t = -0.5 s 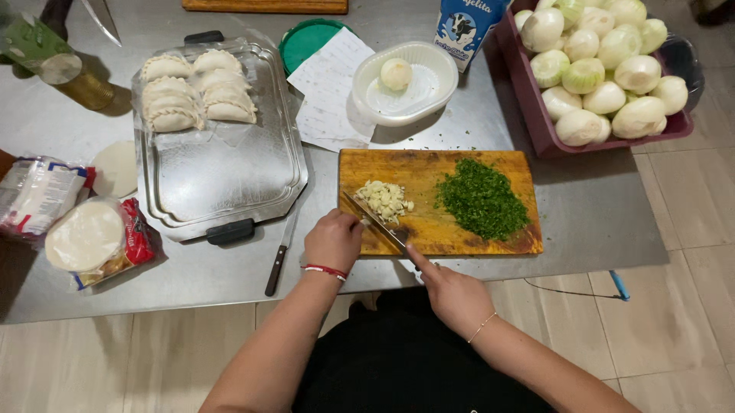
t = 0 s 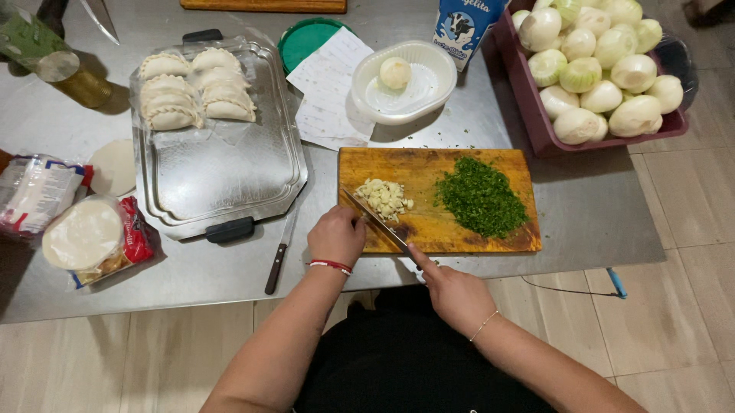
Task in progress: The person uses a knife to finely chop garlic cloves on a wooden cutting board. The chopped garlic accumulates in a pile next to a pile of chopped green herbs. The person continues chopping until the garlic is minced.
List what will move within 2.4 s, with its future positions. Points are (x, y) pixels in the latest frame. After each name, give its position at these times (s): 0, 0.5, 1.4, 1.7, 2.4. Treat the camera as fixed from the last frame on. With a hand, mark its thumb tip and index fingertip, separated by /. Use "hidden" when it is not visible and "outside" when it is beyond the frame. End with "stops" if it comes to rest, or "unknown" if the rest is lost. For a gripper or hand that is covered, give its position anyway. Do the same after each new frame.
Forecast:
left hand: (363, 222)/(354, 226) (360, 225)/(354, 228) (357, 225)/(354, 227) (357, 226)/(354, 227) (358, 211)/(354, 210)

